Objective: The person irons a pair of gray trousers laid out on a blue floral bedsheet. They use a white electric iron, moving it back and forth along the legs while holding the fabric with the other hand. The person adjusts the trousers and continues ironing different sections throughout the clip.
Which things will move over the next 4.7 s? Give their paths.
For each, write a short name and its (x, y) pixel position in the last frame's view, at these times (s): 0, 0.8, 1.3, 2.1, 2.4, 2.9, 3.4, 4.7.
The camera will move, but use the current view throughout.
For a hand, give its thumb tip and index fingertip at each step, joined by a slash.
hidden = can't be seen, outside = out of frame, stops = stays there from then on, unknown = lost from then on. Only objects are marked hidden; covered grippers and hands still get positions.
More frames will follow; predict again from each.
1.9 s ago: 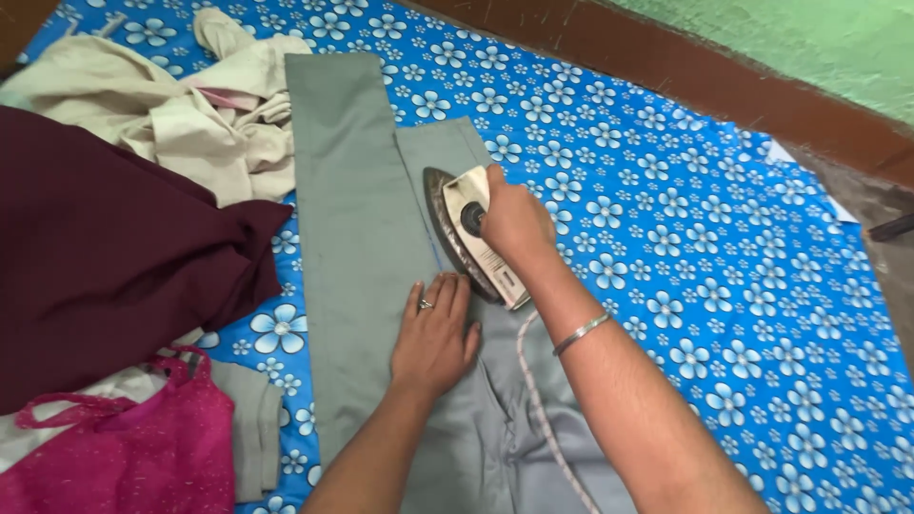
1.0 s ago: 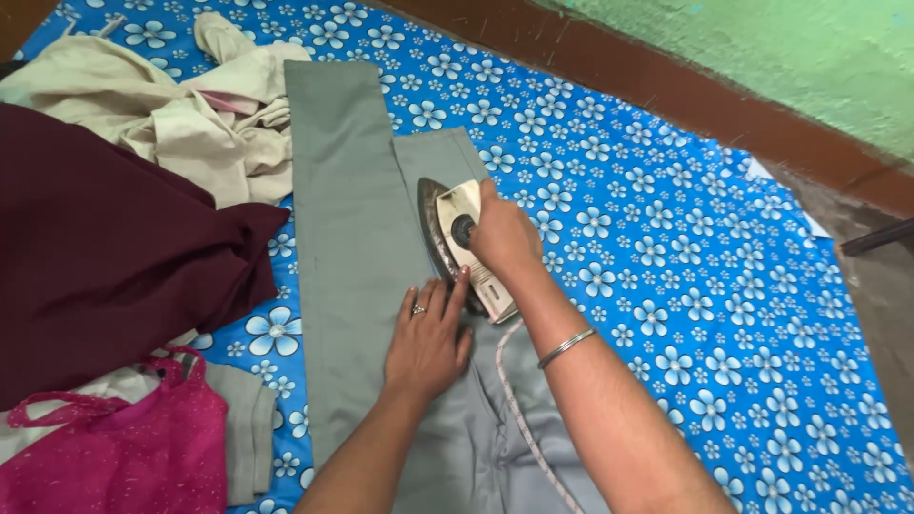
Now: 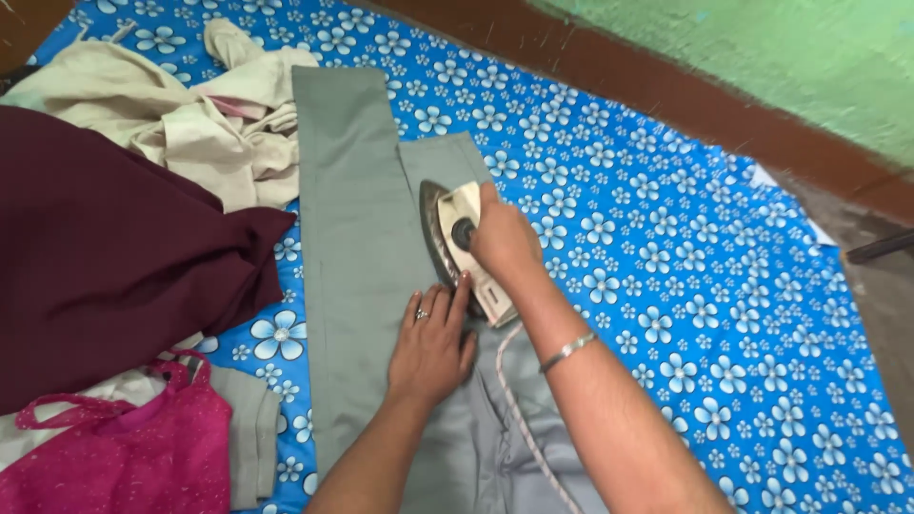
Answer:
white electric iron: (467, 251) (464, 215) (475, 267) (480, 249) (489, 271) (480, 237) (481, 260) (480, 262)
right hand: (483, 234)/(488, 196) (481, 191)/(490, 157) (488, 251)/(495, 207) (492, 231)/(505, 195) (504, 255)/(514, 218) (491, 219)/(510, 176) (496, 245)/(507, 207) (493, 247)/(504, 213)

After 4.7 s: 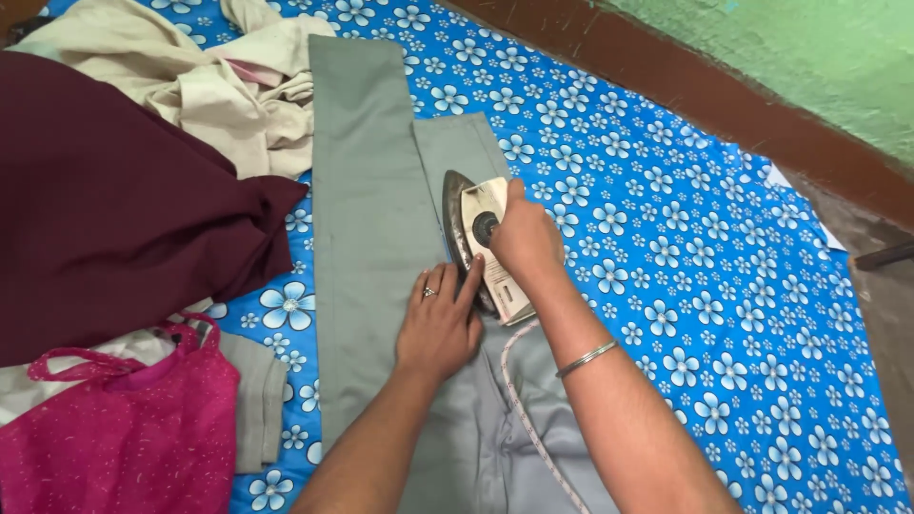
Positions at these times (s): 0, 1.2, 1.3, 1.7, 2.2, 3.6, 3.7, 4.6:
white electric iron: (488, 246) (489, 248) (489, 248) (481, 202) (475, 192) (486, 223) (484, 228) (474, 194)
right hand: (503, 230)/(516, 196) (505, 233)/(517, 197) (508, 231)/(519, 194) (493, 183)/(510, 147) (490, 171)/(501, 135) (500, 203)/(516, 159) (496, 211)/(509, 172) (484, 173)/(497, 135)

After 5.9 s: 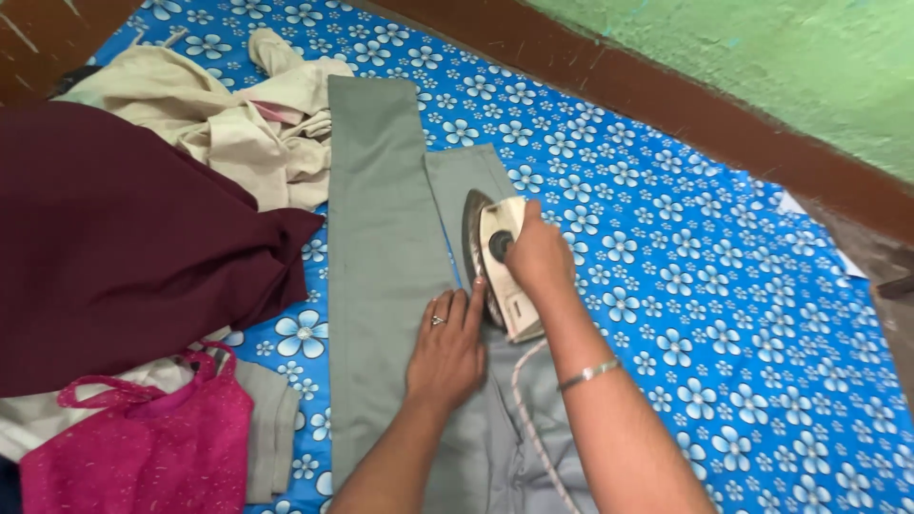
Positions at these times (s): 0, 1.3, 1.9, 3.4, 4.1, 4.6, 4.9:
white electric iron: (501, 266) (490, 273) (483, 245) (500, 244) (531, 306) (525, 246) (524, 252)
right hand: (515, 246)/(533, 212) (501, 255)/(512, 213) (502, 228)/(509, 180) (517, 224)/(532, 188) (554, 291)/(566, 252) (540, 226)/(559, 191) (537, 234)/(554, 199)

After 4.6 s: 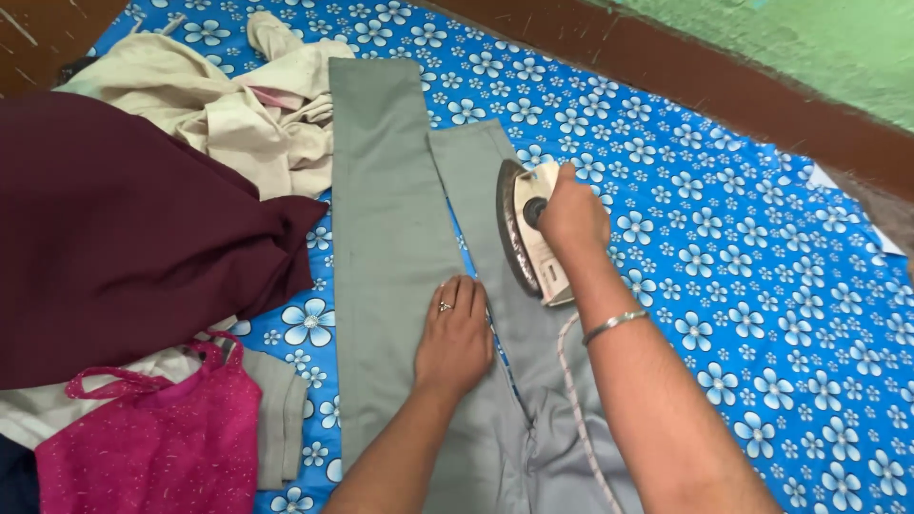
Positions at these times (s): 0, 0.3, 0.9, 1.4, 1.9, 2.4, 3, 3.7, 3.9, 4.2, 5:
white electric iron: (536, 231) (534, 238) (521, 268) (510, 228) (519, 283) (533, 253) (540, 285) (528, 240) (530, 229) (527, 261) (521, 247)
right hand: (551, 210)/(571, 173) (548, 218)/(565, 182) (543, 251)/(548, 211) (522, 216)/(538, 169) (537, 270)/(547, 225) (556, 236)/(564, 202) (556, 270)/(571, 232) (551, 222)/(563, 179) (545, 216)/(560, 164) (536, 250)/(547, 210) (546, 230)/(549, 188)

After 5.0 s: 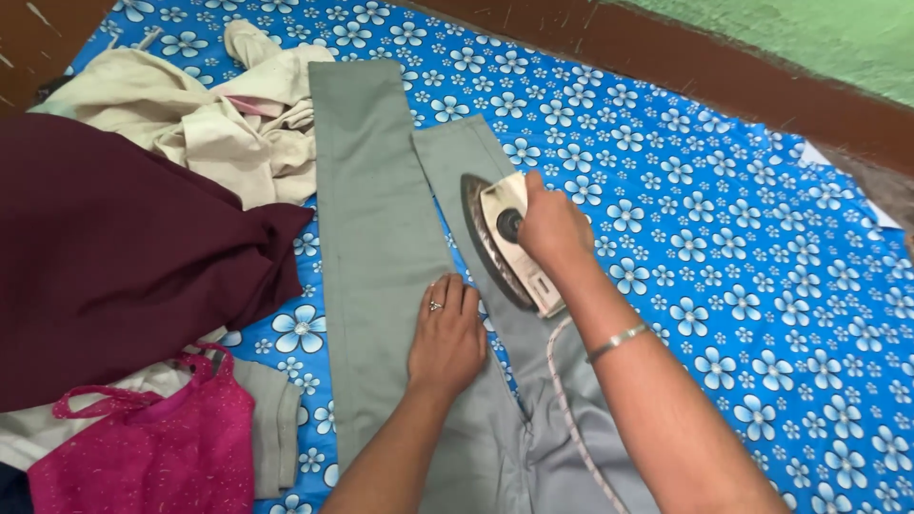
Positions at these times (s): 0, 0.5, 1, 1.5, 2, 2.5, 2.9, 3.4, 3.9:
white electric iron: (510, 243) (528, 263) (547, 292) (559, 307) (598, 313) (646, 300) (688, 285) (603, 298) (535, 320)
gray trousers: (438, 308) (439, 312) (440, 314) (440, 318) (440, 320) (453, 318) (454, 337) (463, 349) (486, 345)
left hand: (477, 320)/(470, 294) (477, 318)/(471, 290) (477, 319)/(472, 276) (477, 316)/(473, 277) (478, 316)/(478, 279) (505, 276)/(509, 268) (501, 306)/(501, 276) (505, 382)/(497, 358) (419, 299)/(417, 274)
right hand: (534, 225)/(535, 182) (552, 248)/(561, 201) (562, 278)/(580, 238) (569, 291)/(594, 263) (603, 302)/(630, 268) (653, 289)/(689, 255) (700, 283)/(751, 236) (615, 299)/(645, 237) (543, 319)/(555, 274)

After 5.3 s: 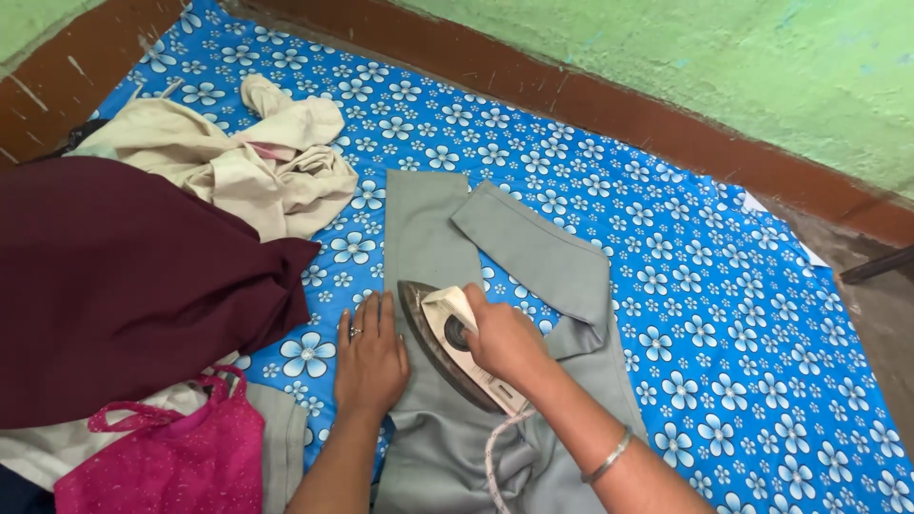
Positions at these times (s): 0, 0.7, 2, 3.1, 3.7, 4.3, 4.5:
white electric iron: (460, 346) (464, 294) (460, 323) (454, 300) (452, 270) (447, 313) (446, 294)
right hand: (466, 336)/(471, 296) (470, 250)/(469, 246) (467, 318)/(474, 286) (469, 289)/(463, 258) (476, 255)/(474, 231) (473, 302)/(459, 272) (475, 278)/(468, 257)

